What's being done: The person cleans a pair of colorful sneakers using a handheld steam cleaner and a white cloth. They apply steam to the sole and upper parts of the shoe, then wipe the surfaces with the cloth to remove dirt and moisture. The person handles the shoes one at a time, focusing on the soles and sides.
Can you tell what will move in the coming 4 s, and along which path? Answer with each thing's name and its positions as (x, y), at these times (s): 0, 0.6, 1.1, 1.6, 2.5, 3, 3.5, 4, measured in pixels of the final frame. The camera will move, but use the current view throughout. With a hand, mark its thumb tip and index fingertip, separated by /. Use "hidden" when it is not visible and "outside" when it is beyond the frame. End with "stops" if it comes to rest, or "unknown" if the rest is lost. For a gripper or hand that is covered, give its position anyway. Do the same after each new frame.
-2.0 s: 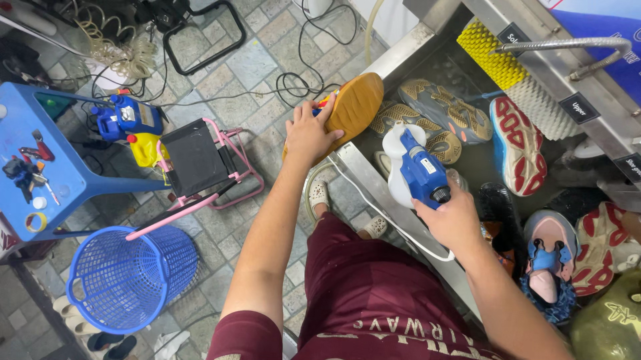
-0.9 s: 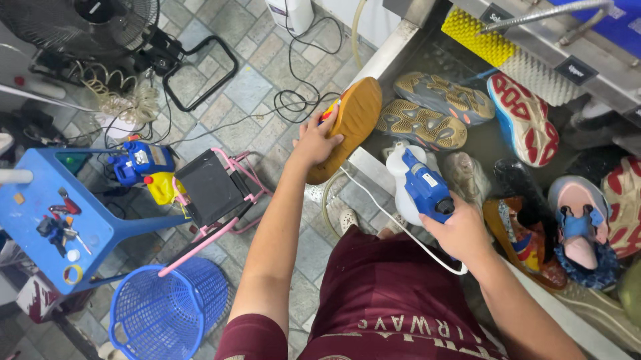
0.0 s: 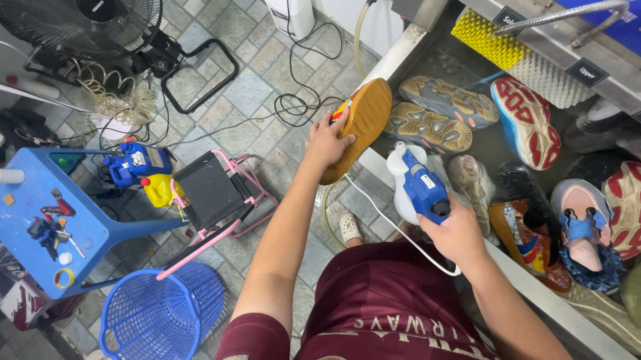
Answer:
left hand: (355, 141)/(348, 108) (354, 141)/(347, 109) (354, 141)/(347, 109) (354, 141)/(346, 109) (347, 129)/(347, 110) stops

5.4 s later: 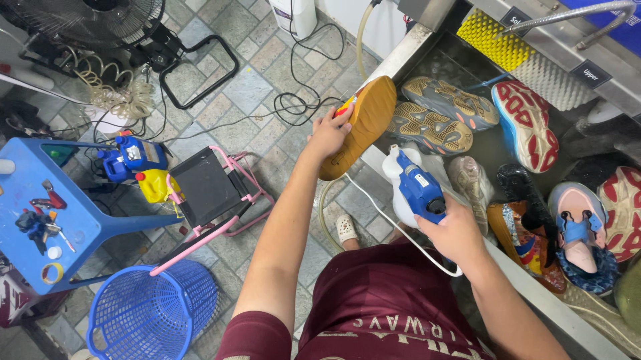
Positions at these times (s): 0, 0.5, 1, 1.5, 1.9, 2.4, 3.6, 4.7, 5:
blue and white handheld steam cleaner: (418, 185) (414, 179) (418, 183) (425, 186) (424, 195) (442, 206) (432, 191) stops
left hand: (350, 126)/(352, 108) (351, 126)/(352, 109) (350, 126)/(349, 109) (348, 180)/(344, 123) (353, 159)/(352, 118) (340, 159)/(332, 124) (342, 159)/(334, 127) (343, 159)/(336, 127) (345, 156)/(329, 134)
right hand: (417, 218)/(429, 197) (414, 213)/(423, 189) (418, 217)/(428, 194) (423, 219)/(434, 194) (427, 229)/(433, 218) (444, 238)/(450, 225) (441, 225)/(445, 214) stops

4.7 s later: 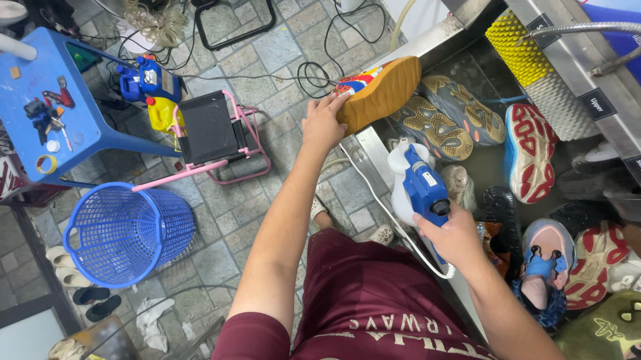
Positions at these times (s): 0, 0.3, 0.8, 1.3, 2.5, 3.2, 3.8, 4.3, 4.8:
blue and white handheld steam cleaner: (421, 183) (419, 181) (423, 180) (423, 179) (405, 180) (406, 177) (402, 183) (393, 185) (392, 184)
left hand: (344, 130)/(346, 95) (346, 128)/(337, 100) (338, 126)/(341, 99) (333, 110)/(340, 99) (335, 110)/(341, 98) (337, 110)/(334, 104) (326, 109)/(333, 104) stops
right hand: (417, 217)/(424, 210) (416, 216)/(424, 207) (418, 216)/(425, 210) (418, 215)/(426, 211) (404, 216)/(412, 202) (404, 212)/(410, 204) (403, 217)/(410, 202) (395, 218)/(403, 202) (395, 218)/(402, 201)

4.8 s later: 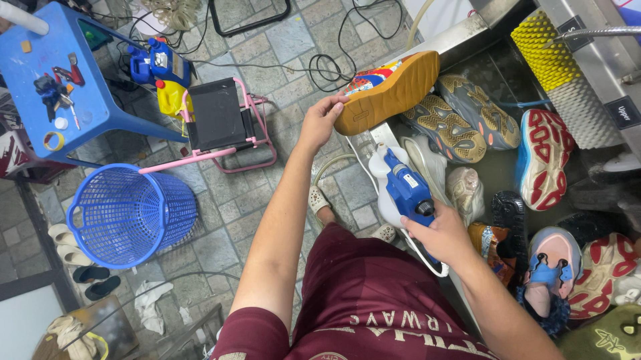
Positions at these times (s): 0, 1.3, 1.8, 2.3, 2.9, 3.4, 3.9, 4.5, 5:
blue and white handheld steam cleaner: (404, 186) (405, 179) (411, 177) (414, 181) (410, 184) (403, 178) (400, 176) (394, 174) (391, 180)
left hand: (340, 105)/(347, 100) (340, 106)/(346, 103) (345, 121)/(343, 105) (336, 111)/(338, 95) (337, 111)/(338, 94) (333, 109)/(335, 93) (326, 107)/(333, 93) stops
right hand: (405, 220)/(413, 204) (406, 216)/(411, 206) (409, 213)/(413, 208) (413, 219)/(418, 213) (410, 220)/(417, 211) (403, 215)/(408, 207) (400, 212)/(404, 207) (394, 211)/(398, 206) (392, 215)/(396, 208)

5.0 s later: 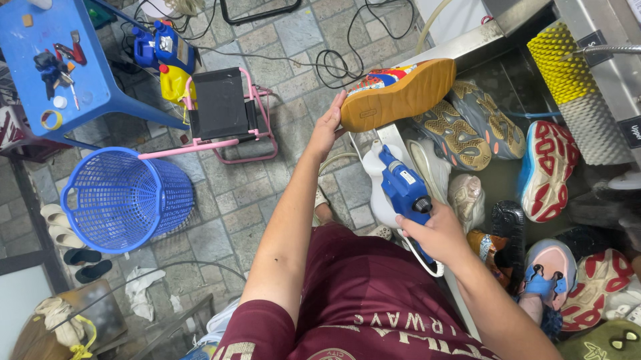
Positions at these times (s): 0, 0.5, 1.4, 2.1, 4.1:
colorful sneaker with tan rubber sole: (400, 94) (400, 94) (399, 93) (401, 94) (399, 31)
blue and white handheld steam cleaner: (401, 184) (404, 185) (411, 181) (439, 184) hidden
left hand: (337, 107)/(343, 92) (339, 106)/(343, 92) (338, 106)/(343, 92) (343, 106)/(347, 88) (381, 66)/(361, 40)
right hand: (400, 219)/(404, 212) (403, 221)/(408, 214) (407, 216)/(413, 209) (428, 217)/(432, 216) (640, 0)/outside

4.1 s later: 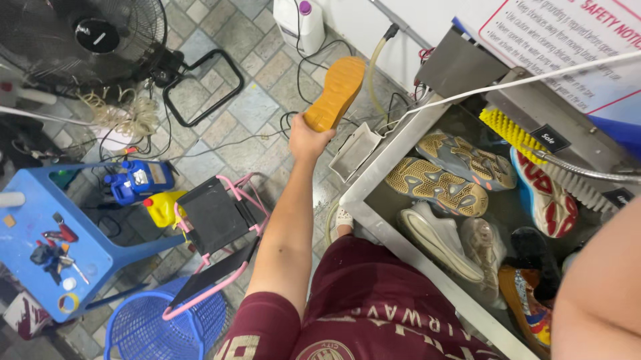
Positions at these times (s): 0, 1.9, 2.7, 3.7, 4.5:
colorful sneaker with tan rubber sole: (335, 95) (387, 155) (371, 165) (372, 161) (375, 161)
red-handled thread snips: hidden (581, 127) (381, 186) (382, 189) (428, 162)
left hand: (332, 132)/(304, 115) (365, 206)/(345, 172) (359, 216)/(334, 176) (361, 213)/(333, 173) (354, 218)/(331, 176)
right hand: (547, 88)/(563, 45) (623, 142)/outside (367, 193)/(368, 188) (364, 190)/(369, 188) (413, 165)/(418, 162)

